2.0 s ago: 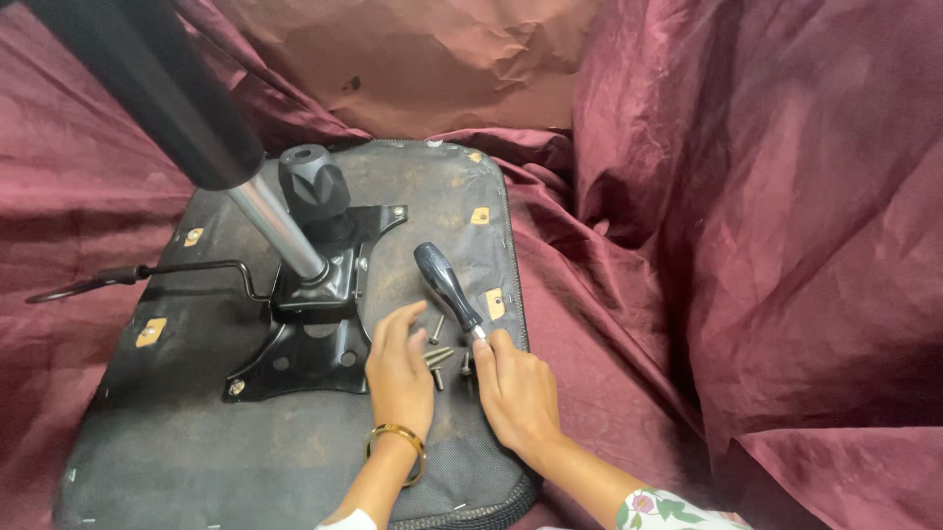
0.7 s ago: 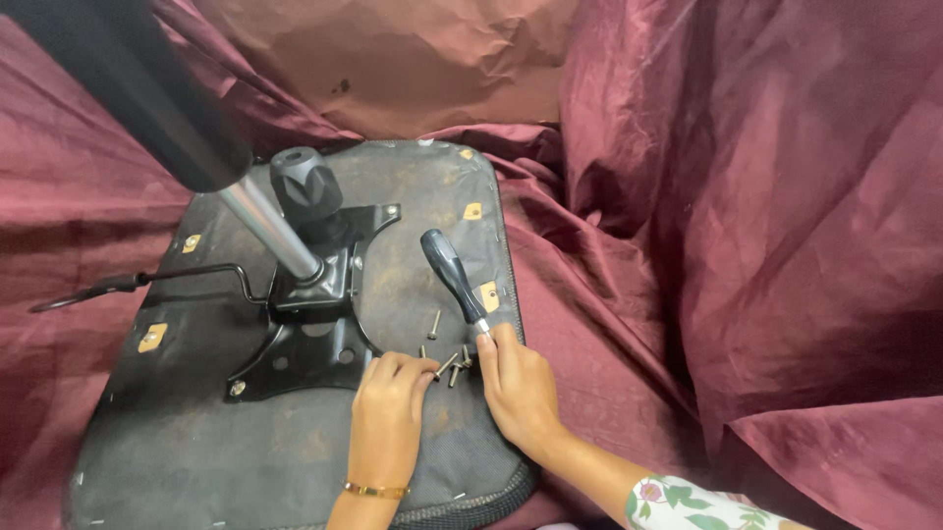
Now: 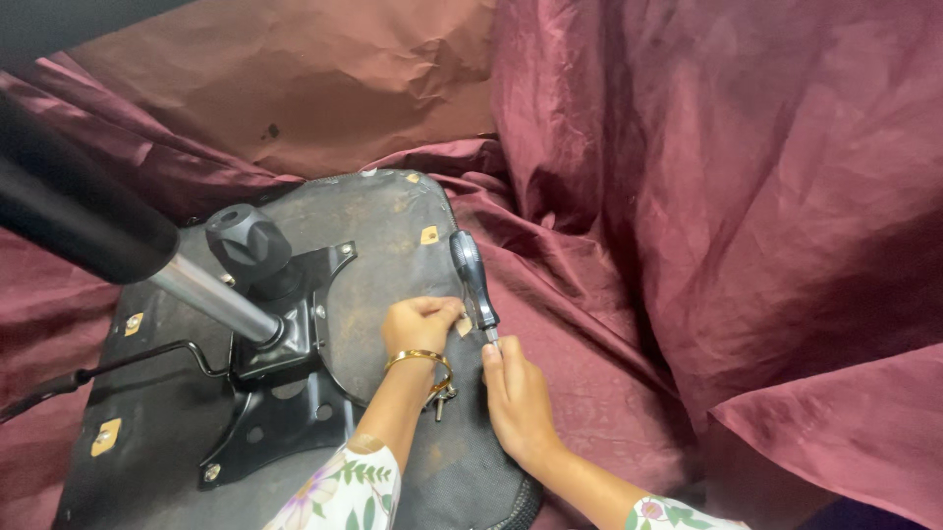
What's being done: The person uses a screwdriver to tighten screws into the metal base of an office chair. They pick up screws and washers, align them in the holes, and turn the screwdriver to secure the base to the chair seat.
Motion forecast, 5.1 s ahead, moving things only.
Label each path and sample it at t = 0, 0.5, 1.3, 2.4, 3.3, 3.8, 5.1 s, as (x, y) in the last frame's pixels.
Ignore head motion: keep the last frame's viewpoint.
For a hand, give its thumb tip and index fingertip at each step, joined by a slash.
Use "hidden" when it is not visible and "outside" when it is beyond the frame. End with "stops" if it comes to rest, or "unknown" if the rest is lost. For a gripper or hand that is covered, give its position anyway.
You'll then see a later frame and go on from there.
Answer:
black-handled screwdriver: (479, 294) (490, 278) (514, 233) (455, 227) (445, 221) (422, 231) (440, 231)
left hand: (458, 304)/(455, 304) (451, 299)/(458, 303) (470, 312)/(460, 306) (470, 312)/(463, 300) (471, 302)/(465, 305) (477, 310)/(468, 306) (473, 320)/(476, 303)
right hand: (493, 346)/(496, 360) (507, 334)/(492, 351) (475, 271)/(477, 271) (439, 271)/(462, 266) (423, 199)/(435, 153) (420, 194)/(402, 142) (415, 192)/(416, 143)

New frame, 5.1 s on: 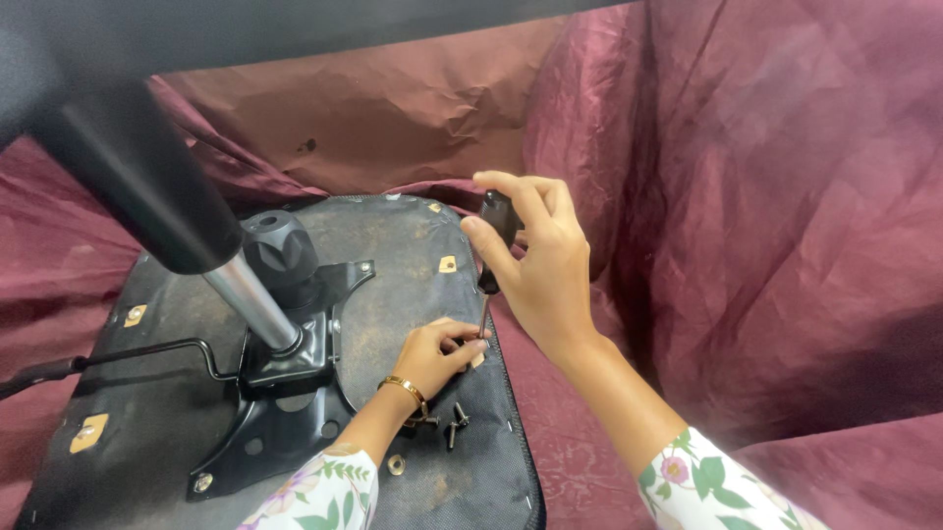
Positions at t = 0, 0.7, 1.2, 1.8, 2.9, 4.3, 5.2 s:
left hand: (482, 350)/(485, 334) (483, 355)/(471, 344) (496, 346)/(479, 298) (495, 340)/(490, 286) (487, 353)/(473, 337) stops
right hand: (474, 223)/(484, 180) (467, 210)/(487, 172) (478, 218)/(494, 178) (488, 238)/(511, 175) (479, 243)/(491, 175) (490, 222)/(491, 181) (477, 233)/(483, 198)

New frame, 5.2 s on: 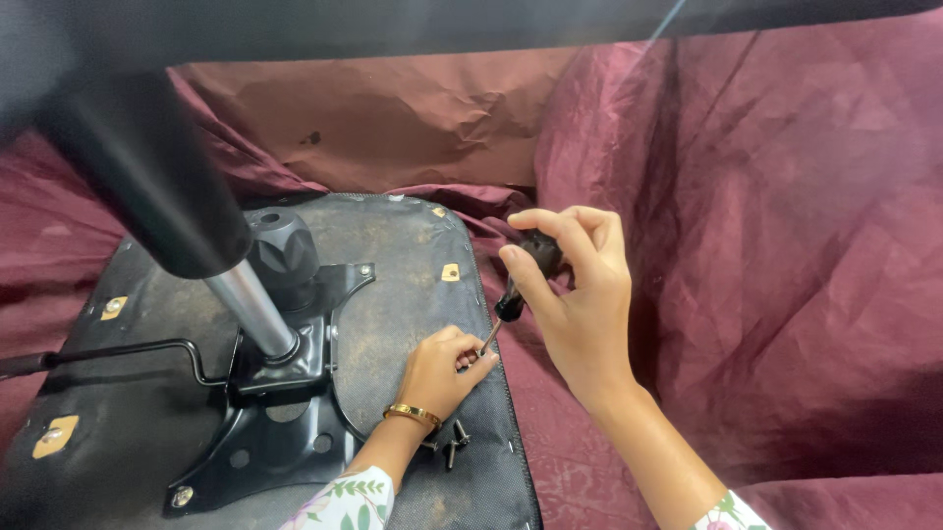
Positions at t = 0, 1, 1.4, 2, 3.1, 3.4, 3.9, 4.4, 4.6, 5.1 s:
right hand: (510, 251)/(519, 215) (506, 252)/(516, 217) (515, 242)/(515, 205) (530, 247)/(517, 198) (545, 262)/(533, 208) (508, 259)/(521, 223) (541, 246)/(522, 209) (552, 251)/(538, 208) (528, 249)/(539, 217) (544, 249)/(548, 214)

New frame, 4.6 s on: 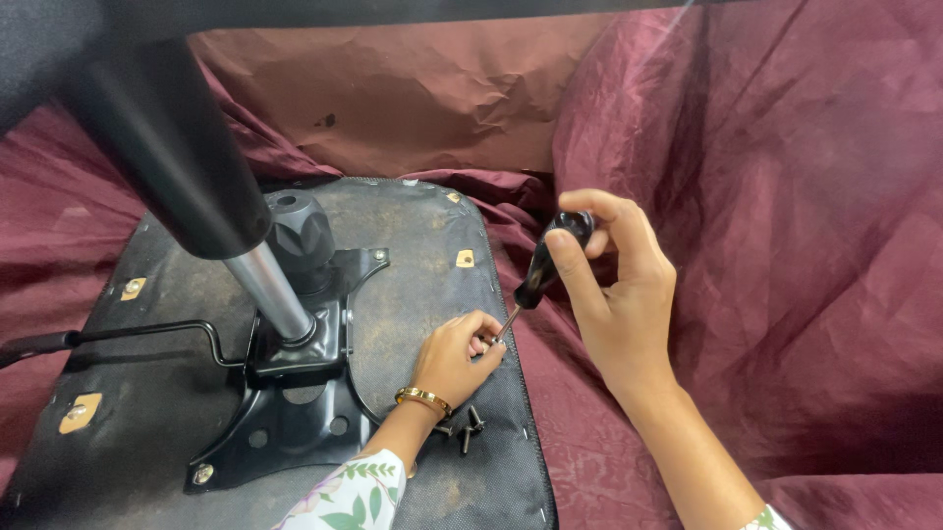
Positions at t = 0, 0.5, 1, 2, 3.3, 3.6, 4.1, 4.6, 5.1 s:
left hand: (503, 351)/(495, 335) (505, 348)/(499, 334) (506, 349)/(501, 337) (504, 351)/(503, 335) (558, 316)/(545, 245) (543, 294)/(544, 248) (551, 302)/(538, 250) (546, 291)/(538, 232) (549, 289)/(540, 222)
right hand: (553, 232)/(566, 199) (569, 233)/(574, 196) (548, 235)/(586, 205) (587, 247)/(590, 190) (554, 244)/(571, 204) (558, 257)/(571, 201) (548, 263)/(567, 207) (538, 261)/(561, 212) (548, 254)/(565, 211)

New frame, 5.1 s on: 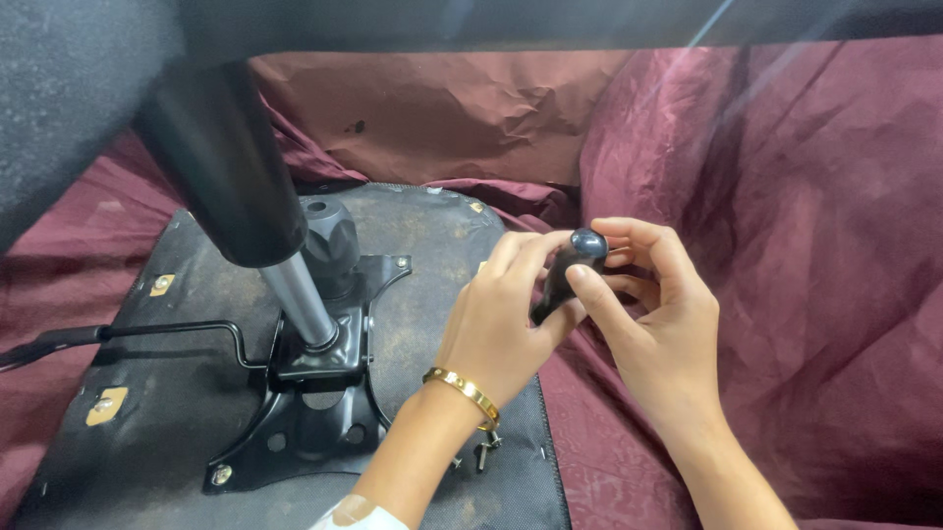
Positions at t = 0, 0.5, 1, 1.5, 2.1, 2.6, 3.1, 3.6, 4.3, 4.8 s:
left hand: (577, 307)/(572, 239) (580, 307)/(574, 237) (577, 304)/(569, 225) (572, 301)/(574, 218) (581, 311)/(582, 224) (580, 303)/(578, 226) (586, 303)/(585, 223) (581, 302)/(581, 219) (572, 308)/(565, 235) (579, 309)/(572, 230)
right hand: (578, 272)/(597, 229) (578, 276)/(601, 231) (581, 284)/(595, 227) (587, 282)/(598, 237) (570, 284)/(604, 245) (583, 286)/(598, 240) (594, 285)/(607, 237) (586, 286)/(599, 239) (570, 294)/(591, 246) (578, 293)/(603, 251)

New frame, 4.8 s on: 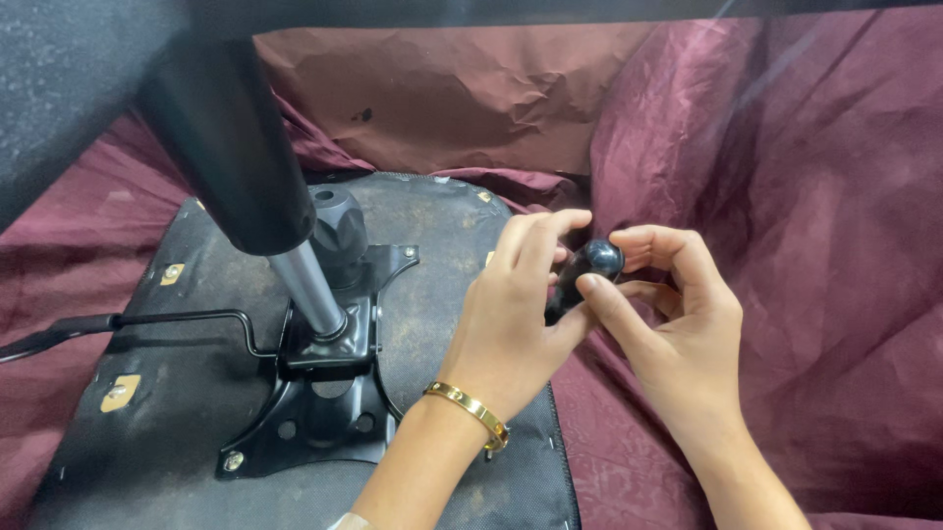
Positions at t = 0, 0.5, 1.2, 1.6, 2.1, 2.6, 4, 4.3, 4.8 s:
black-handled screwdriver: (578, 278) (582, 278) (587, 255) (594, 251) (578, 248) (578, 257) stops
left hand: (592, 299)/(586, 217) (590, 301)/(590, 222) (589, 277)/(611, 212) (592, 280)/(613, 178) (579, 274)/(590, 194) (590, 286)/(590, 208) (585, 275)/(544, 176) (594, 281)/(548, 198) (594, 267)/(575, 232)
right hand: (591, 282)/(617, 239) (587, 282)/(618, 238) (591, 267)/(624, 253) (597, 257)/(623, 217) (598, 253)/(613, 221) (580, 256)/(604, 202) (571, 256)/(565, 197) (556, 259)/(564, 217) (568, 266)/(569, 218)

